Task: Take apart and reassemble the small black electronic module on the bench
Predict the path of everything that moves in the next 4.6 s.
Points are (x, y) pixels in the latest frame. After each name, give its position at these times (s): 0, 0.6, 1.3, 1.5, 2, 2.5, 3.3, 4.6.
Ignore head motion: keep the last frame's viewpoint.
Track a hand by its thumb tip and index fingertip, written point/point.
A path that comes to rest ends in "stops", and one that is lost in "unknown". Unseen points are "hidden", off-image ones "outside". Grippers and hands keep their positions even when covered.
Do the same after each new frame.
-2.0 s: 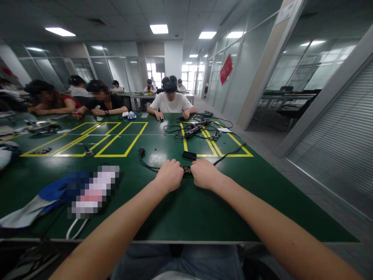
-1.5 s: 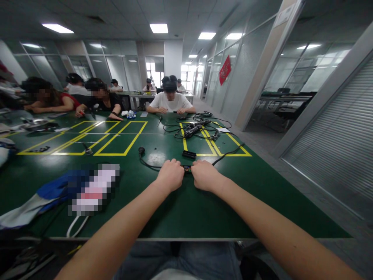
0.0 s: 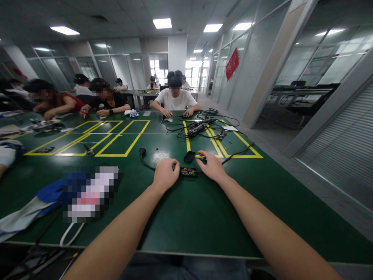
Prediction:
black module cover with white label: (190, 157) (193, 158) (192, 159) (191, 159) (191, 160) (190, 160) (188, 159) (190, 170)
left hand: (177, 164)/(179, 168) (179, 165)/(181, 168) (180, 166)/(183, 169) (180, 166)/(182, 169) (184, 168)/(186, 167) (184, 168)/(187, 167) (178, 165)/(183, 163) (185, 175)/(190, 168)
right hand: (197, 160)/(195, 154) (194, 162)/(193, 160) (195, 160)/(192, 160) (194, 161)/(191, 160) (193, 161)/(190, 161) (193, 162)/(190, 162) (194, 159)/(193, 156) (196, 158)/(189, 163)

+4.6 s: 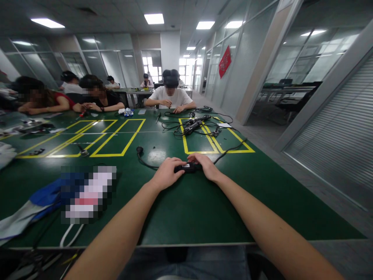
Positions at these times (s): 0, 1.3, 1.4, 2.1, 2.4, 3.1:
left hand: (183, 171)/(187, 165) (198, 179)/(202, 169) (199, 179)/(203, 170) (197, 177)/(198, 172) (196, 178)/(200, 165) (185, 167)/(186, 160)
right hand: (193, 155)/(187, 160) (196, 151)/(182, 151) (198, 149)/(182, 150) (202, 145)/(180, 151) (200, 144)/(178, 153) (196, 153)/(192, 155)

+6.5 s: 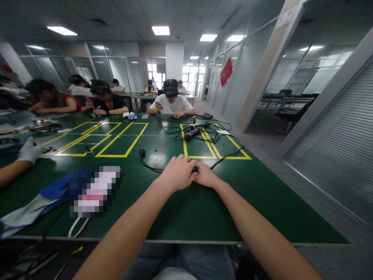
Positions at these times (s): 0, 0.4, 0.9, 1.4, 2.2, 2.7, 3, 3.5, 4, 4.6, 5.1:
black module base with circuit board and cables: (187, 173) (190, 173) (189, 173) (189, 173) (187, 173) (186, 173) (186, 169) (183, 165) (183, 159) stops
black module cover with white label: (188, 170) (190, 169) (190, 170) (190, 169) (187, 170) (185, 170) (185, 166) (183, 161) (183, 156) (183, 159) (184, 156)
left hand: (196, 175)/(198, 168) (188, 174)/(191, 167) (189, 174)/(191, 167) (188, 174)/(191, 168) (185, 176)/(186, 159) (179, 176)/(173, 172) (179, 170)/(173, 168) (178, 163)/(172, 163) (178, 161)/(172, 160) (178, 158)/(173, 163) (179, 165)/(173, 162)

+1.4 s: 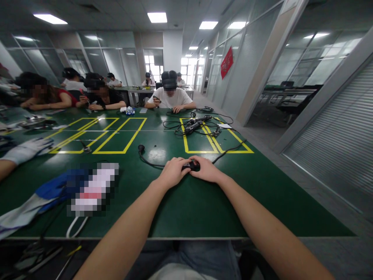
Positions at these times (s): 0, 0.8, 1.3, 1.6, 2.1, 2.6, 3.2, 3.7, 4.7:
black module base with circuit board and cables: (190, 168) (188, 168) (187, 168) (186, 163) (184, 159) (184, 154) (183, 157) stops
black module cover with white label: (191, 164) (188, 165) (186, 165) (186, 160) (183, 156) (184, 151) (183, 154) (184, 150) (184, 150)
left hand: (189, 169)/(192, 162) (186, 171)/(187, 153) (180, 171)/(173, 167) (179, 164)/(173, 163) (178, 158)/(172, 158) (178, 156)/(172, 154) (178, 153)/(173, 158) (179, 159)/(173, 157) (173, 155)/(173, 157)
right hand: (189, 172)/(187, 163) (189, 173)/(187, 165) (192, 171)/(197, 168) (190, 164)/(196, 164) (189, 158)/(191, 159) (188, 156)/(191, 155) (187, 153)/(191, 158) (188, 159)/(192, 158) (193, 157)/(190, 156)

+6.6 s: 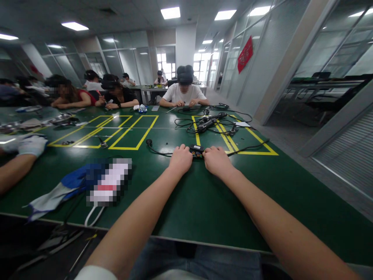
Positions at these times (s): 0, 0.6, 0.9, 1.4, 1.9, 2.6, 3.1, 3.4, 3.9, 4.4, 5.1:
left hand: (190, 155)/(189, 158) (190, 157)/(190, 158) (193, 159)/(192, 162) (194, 161)/(194, 164) (192, 159)/(191, 161) (191, 158)/(192, 160) (192, 159)/(193, 160) (192, 158)/(193, 160) (193, 159)/(195, 160) (197, 158)/(199, 159) (193, 156)/(198, 156)
right hand: (205, 157)/(203, 159) (205, 160)/(204, 158) (205, 163)/(205, 161) (205, 163)/(205, 163) (206, 161)/(204, 160) (206, 157)/(205, 162) (206, 159)/(206, 162) (206, 158)/(206, 162) (206, 159)/(205, 161) (203, 158)/(200, 159) (198, 158)/(198, 149)

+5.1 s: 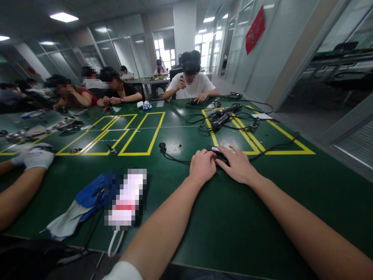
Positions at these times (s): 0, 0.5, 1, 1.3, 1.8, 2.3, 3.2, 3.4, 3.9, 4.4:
black module cover with white label: (215, 150) (216, 153) (215, 153) (215, 154) (219, 153) (221, 153) (218, 152) (218, 152) (222, 153) (220, 158)
left hand: (211, 159)/(215, 158) (207, 157)/(211, 146) (204, 158)/(209, 146) (205, 157)/(207, 147) (207, 156)/(207, 146) (212, 156)/(212, 146) (205, 156)/(210, 146) (207, 156)/(211, 147) (212, 157)/(215, 148) (211, 161)/(215, 155)
right hand: (216, 160)/(215, 149) (219, 158)/(215, 149) (220, 161)/(214, 151) (220, 161)/(215, 152) (220, 159)/(222, 148) (220, 159)/(222, 148) (227, 160)/(221, 147) (230, 160)/(220, 148) (235, 156)/(223, 147) (229, 155)/(218, 154)

